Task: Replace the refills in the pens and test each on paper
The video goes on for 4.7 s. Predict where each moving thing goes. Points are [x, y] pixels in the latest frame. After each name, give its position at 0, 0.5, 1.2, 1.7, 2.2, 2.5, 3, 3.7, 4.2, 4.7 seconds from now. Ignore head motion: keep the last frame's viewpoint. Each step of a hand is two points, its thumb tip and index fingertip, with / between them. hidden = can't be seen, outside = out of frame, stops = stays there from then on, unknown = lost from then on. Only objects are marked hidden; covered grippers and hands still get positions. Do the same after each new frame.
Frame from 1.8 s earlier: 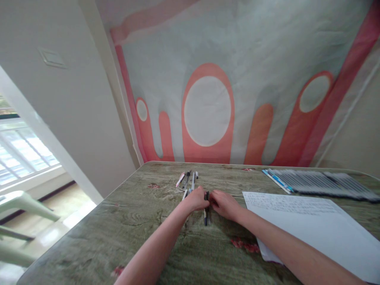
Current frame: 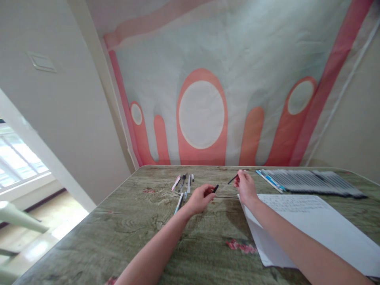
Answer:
black pen: [213, 192] [214, 193] [214, 193] [203, 189] [206, 188] [209, 190] [209, 191] [207, 190] [201, 186] [203, 185]
left hand: [216, 196]/[216, 191] [216, 197]/[218, 191] [217, 197]/[219, 192] [209, 186]/[208, 182] [210, 189]/[210, 184] [212, 193]/[213, 187] [212, 194]/[215, 188] [211, 192]/[214, 187] [205, 188]/[207, 183] [206, 188]/[208, 183]
right hand: [239, 170]/[238, 176] [243, 167]/[242, 171] [240, 168]/[239, 170] [214, 198]/[213, 200] [217, 190]/[216, 191] [223, 180]/[221, 177] [220, 182]/[218, 181] [215, 188]/[214, 186] [214, 190]/[209, 187] [215, 190]/[211, 187]

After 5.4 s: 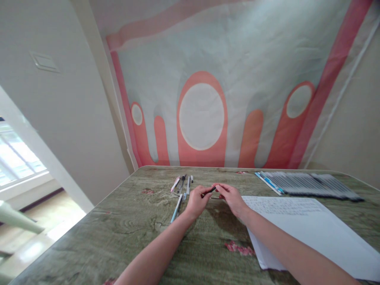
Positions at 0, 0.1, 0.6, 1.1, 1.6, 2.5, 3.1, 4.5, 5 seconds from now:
black pen: [208, 192] [208, 192] [209, 198] [250, 161] [342, 203] [344, 207] stops
left hand: [211, 194]/[214, 188] [211, 194]/[214, 188] [213, 191]/[211, 187] [258, 246]/[263, 229] stops
right hand: [217, 187]/[213, 185] [217, 187]/[214, 186] [217, 193]/[209, 186] [242, 167]/[239, 165] [317, 202]/[318, 205] [322, 205]/[325, 211] stops

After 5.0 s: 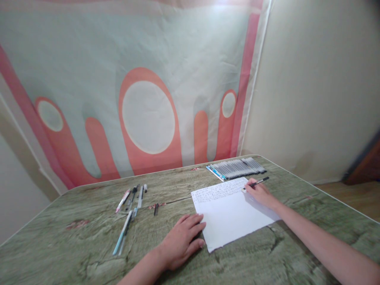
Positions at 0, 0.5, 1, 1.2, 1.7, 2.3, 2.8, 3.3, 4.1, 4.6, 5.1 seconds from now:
black pen: [256, 183] [257, 183] [257, 183] [257, 183] [257, 183] [257, 183] [256, 183] [257, 183] [259, 184] [210, 193] [190, 192]
black pen cap: [156, 210] [156, 210] [156, 210] [156, 210] [156, 210] [156, 210] [156, 210] [156, 210] [156, 210] [164, 201] [170, 192]
right hand: [247, 186]/[248, 189] [248, 186]/[249, 189] [248, 186]/[249, 189] [248, 186]/[249, 189] [248, 185]/[249, 189] [248, 186]/[249, 189] [248, 186]/[249, 189] [248, 186]/[249, 189] [247, 185]/[248, 185] [205, 190]/[200, 192] [188, 190]/[184, 190]

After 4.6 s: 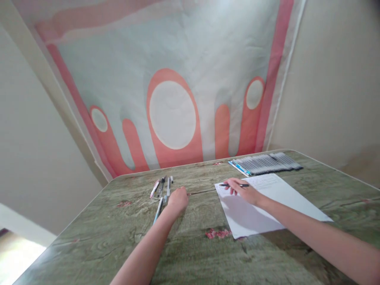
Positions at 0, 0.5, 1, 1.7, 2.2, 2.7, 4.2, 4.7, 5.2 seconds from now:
black pen: [235, 185] [214, 182] [205, 192] [206, 191] [205, 195] [204, 193] [232, 168] stops
black pen cap: [189, 189] [195, 182] [190, 183] [197, 186] [196, 183] [193, 182] hidden hidden hidden
left hand: [187, 197]/[186, 194] [195, 182]/[192, 180] [190, 182]/[189, 182] [194, 181]/[192, 181] [200, 182]/[194, 180] [196, 181]/[191, 180] [195, 186]/[194, 183] [166, 198]/[167, 198] [165, 204]/[167, 205]
right hand: [230, 182]/[225, 184] [212, 181]/[208, 181] [208, 194]/[203, 192] [207, 194]/[200, 191] [207, 199]/[201, 198] [205, 199]/[198, 194] [241, 172]/[241, 172] [222, 179]/[224, 178] [216, 190]/[215, 191]

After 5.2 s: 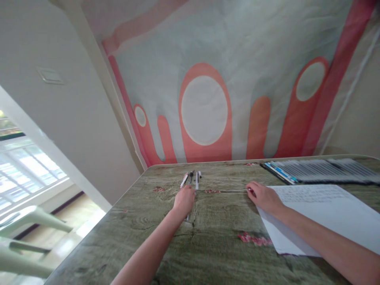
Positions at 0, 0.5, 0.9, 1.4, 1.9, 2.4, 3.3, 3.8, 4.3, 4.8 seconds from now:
light blue pen: [193, 200] [199, 197] [227, 193] [229, 196] [232, 198] [230, 196] [237, 199] [236, 191] stops
black ink refill: hidden hidden hidden hidden hidden hidden [243, 194] [250, 181] [254, 176] [254, 177]
left hand: [196, 195]/[197, 196] [200, 203]/[204, 204] [229, 199]/[231, 203] [238, 196]/[246, 195] [235, 198]/[232, 194] [230, 199]/[230, 195] [243, 194]/[243, 192] [240, 190]/[240, 187] stops
right hand: [250, 191]/[248, 190] [250, 191]/[248, 191] [250, 189]/[248, 190] [244, 194]/[237, 190] [245, 193]/[241, 190] [245, 204]/[244, 204] [246, 184]/[242, 186] [260, 173]/[258, 173] [266, 170]/[266, 172] [265, 170]/[265, 171]

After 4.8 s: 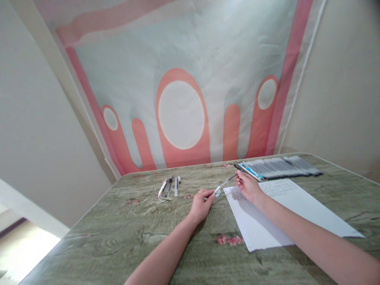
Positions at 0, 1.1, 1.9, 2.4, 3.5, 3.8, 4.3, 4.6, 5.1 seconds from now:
light blue pen: [214, 194] [213, 192] [213, 193] [215, 193] [216, 194] [217, 193] [217, 193] [217, 194] [214, 178]
black ink refill: [228, 180] [221, 184] hidden hidden hidden hidden hidden hidden hidden
right hand: [237, 172]/[238, 173] [226, 183]/[227, 178] [225, 185]/[221, 185] [222, 192]/[220, 189] [221, 195]/[221, 192] [222, 193]/[223, 194] [221, 196]/[222, 193] [222, 196]/[224, 197] [227, 181]/[230, 184]

